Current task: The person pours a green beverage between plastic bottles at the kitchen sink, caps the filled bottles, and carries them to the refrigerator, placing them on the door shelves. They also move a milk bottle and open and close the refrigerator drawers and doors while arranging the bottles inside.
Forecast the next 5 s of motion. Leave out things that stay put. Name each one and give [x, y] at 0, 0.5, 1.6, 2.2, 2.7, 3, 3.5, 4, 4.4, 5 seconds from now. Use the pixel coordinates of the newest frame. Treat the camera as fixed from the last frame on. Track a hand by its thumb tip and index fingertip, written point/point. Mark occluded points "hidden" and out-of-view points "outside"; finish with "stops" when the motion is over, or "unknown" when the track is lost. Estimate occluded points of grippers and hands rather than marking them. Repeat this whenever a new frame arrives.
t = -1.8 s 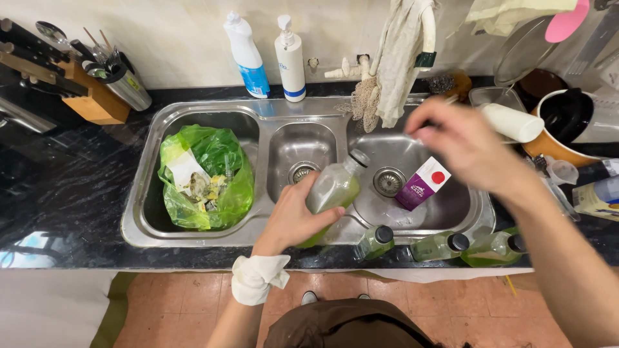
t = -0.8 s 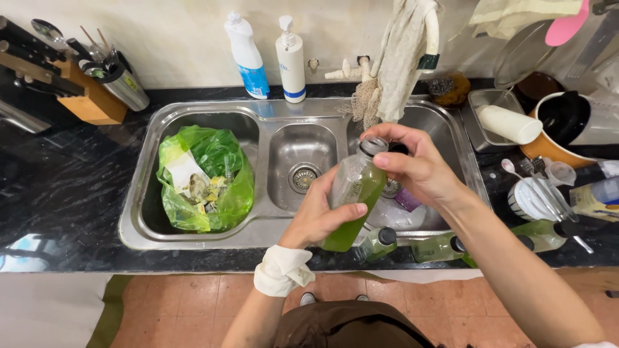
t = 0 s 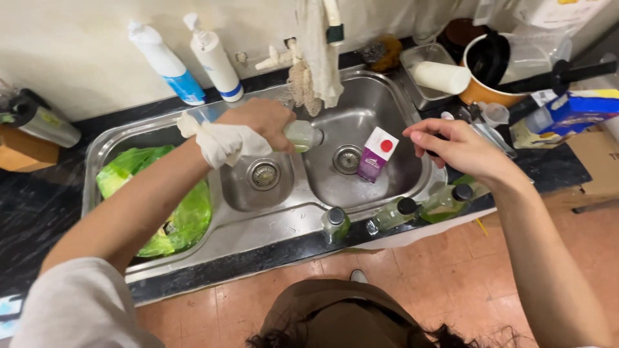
clear bottle of green drink: [293, 136] [301, 130] [294, 226] [310, 199] [312, 189] [315, 253] [357, 252] [453, 333] outside outside
black bottle cap: [437, 140] [433, 153] [334, 163] [331, 155] [330, 150] [331, 231] [369, 243] [434, 269] outside outside
clear bottle of green drink: [335, 225] [335, 225] [335, 225] [335, 225] [335, 225] [335, 225] [344, 226] [544, 330] outside outside
left hand: [291, 153]/[284, 130] [292, 147]/[284, 129] [283, 215]/[332, 220] [323, 199]/[329, 179] [327, 205]/[309, 169] [322, 267]/[329, 236] [366, 269]/[358, 239] outside/[461, 290] outside outside
right hand: [416, 137]/[405, 137] [428, 147]/[413, 145] [343, 167]/[335, 146] [329, 127]/[337, 128] [388, 105]/[382, 110] [410, 213]/[447, 194] [379, 262]/[400, 245] outside/[481, 284] outside outside

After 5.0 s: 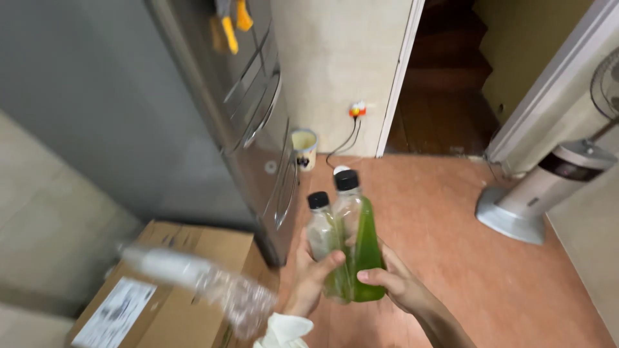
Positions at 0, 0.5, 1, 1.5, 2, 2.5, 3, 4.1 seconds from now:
clear bottle of green drink: [328, 247] [316, 136] [293, 90] [298, 107] [305, 76] [302, 3] [296, 10] outside
black bottle cap: [318, 200] [281, 111] [268, 78] [266, 102] [276, 65] outside outside outside
clear bottle of green drink: [359, 239] [342, 82] [291, 46] [293, 66] [306, 36] outside outside outside
steel refrigerator door: [263, 34] [263, 34] [263, 34] [244, 20] [275, 6] outside outside outside
left hand: [337, 249]/[325, 219] [309, 122]/[310, 121] [293, 81]/[275, 83] [295, 100]/[275, 106] [308, 66]/[283, 74] outside outside outside
right hand: [365, 276]/[348, 243] [346, 104]/[333, 93] [304, 78]/[284, 59] [268, 65]/[267, 73] [307, 62]/[301, 69] [345, 5]/[341, 5] [304, 14]/outside [303, 12]/outside

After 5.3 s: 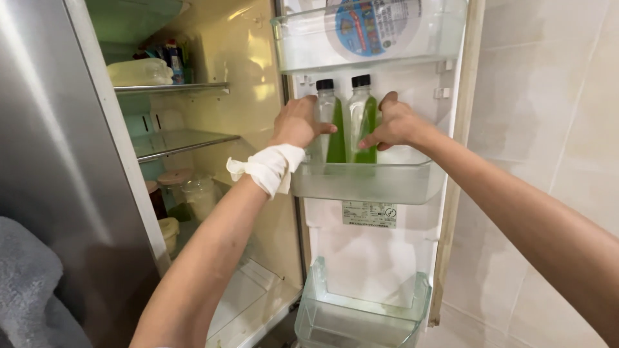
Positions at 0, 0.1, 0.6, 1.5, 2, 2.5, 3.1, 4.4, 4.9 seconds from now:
steel refrigerator door: [377, 174] [377, 174] [377, 174] [377, 174] [377, 174] [377, 174] [377, 174] [377, 174] [267, 239]
left hand: [338, 131]/[319, 100] [334, 131]/[312, 103] [331, 143]/[311, 127] unknown
right hand: [362, 144]/[389, 110] [361, 144]/[386, 128] [368, 147]/[384, 141] unknown

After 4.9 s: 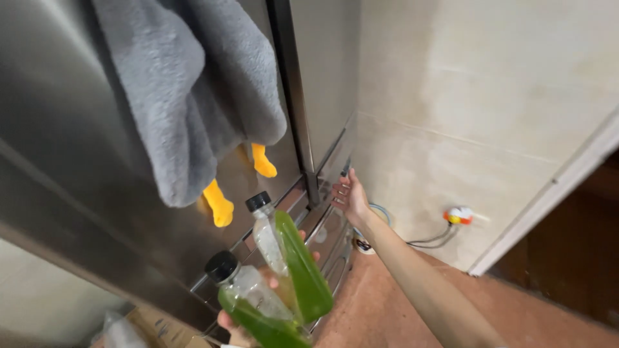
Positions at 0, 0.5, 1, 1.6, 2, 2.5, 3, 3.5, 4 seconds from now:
clear bottle of green drink: [256, 307] [341, 267] [409, 211] [427, 11] outside outside outside outside [294, 140]
clear bottle of green drink: [290, 259] [346, 213] [431, 158] outside outside outside outside stops
steel refrigerator door: [327, 87] [340, 106] [437, 58] outside stops
left hand: [217, 321]/[270, 281] [308, 281]/[336, 237] [396, 217]/[415, 189] outside outside outside outside outside [312, 132]/[270, 107]
right hand: [352, 171]/[339, 181] [381, 169]/[370, 178] [481, 136]/[470, 140] outside outside outside outside outside outside

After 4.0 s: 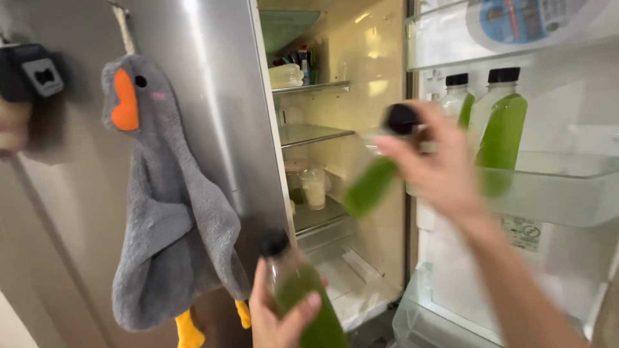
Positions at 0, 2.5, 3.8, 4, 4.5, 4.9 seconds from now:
clear bottle of green drink: [379, 166] [295, 127] hidden hidden hidden [332, 124]
clear bottle of green drink: [300, 295] [316, 284] [309, 129] [301, 129] [306, 120] [309, 128]
left hand: [312, 296]/[291, 254] [300, 275]/[303, 266] [346, 202]/[326, 187] [354, 211]/[337, 197] [370, 215]/[356, 200] [589, 99]/[532, 63]
right hand: [378, 141]/[389, 117] [300, 124]/[314, 110] [316, 128]/[322, 116] [312, 129]/[314, 115] [307, 127]/[318, 111] [331, 153]/[333, 137]

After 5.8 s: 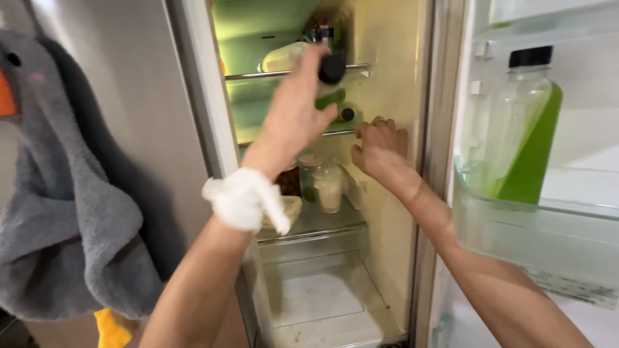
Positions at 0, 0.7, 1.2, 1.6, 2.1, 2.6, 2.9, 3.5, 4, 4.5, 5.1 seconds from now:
clear bottle of green drink: [522, 135] [522, 135] [522, 135] [507, 146] [505, 143] [317, 112] [296, 115] [292, 117] [297, 120] [303, 124] [303, 124]
black bottle cap: [530, 57] [530, 57] [530, 57] [501, 62] [436, 83] [318, 101] [304, 109] [301, 122] [306, 123] [312, 125] [312, 125]
clear bottle of green drink: [327, 85] [298, 117] [315, 118] stops
milk bottle with blue cap: [283, 59] [283, 59] [283, 59] [283, 59] [283, 59] [283, 59] [283, 59] [283, 59] [291, 55] [308, 44] [300, 290]
left hand: [333, 109]/[326, 54] [307, 114]/[309, 103] [458, 119]/[453, 76] [557, 105]/[525, 44] [467, 141]/[463, 54] [315, 130]/[321, 89] [293, 125]/[305, 102] [296, 111]/[302, 112] [335, 36]/[309, 15] [325, 64]/[297, 38] [315, 335]/[296, 286]
right hand: [357, 150]/[361, 136] [350, 153]/[354, 144] [368, 175]/[373, 165] [363, 174]/[367, 158] [362, 146]/[370, 121] [365, 166]/[370, 163] [359, 167]/[365, 164] [349, 167]/[355, 162] [356, 176]/[363, 170] [354, 174]/[361, 168] [311, 274]/[319, 215]

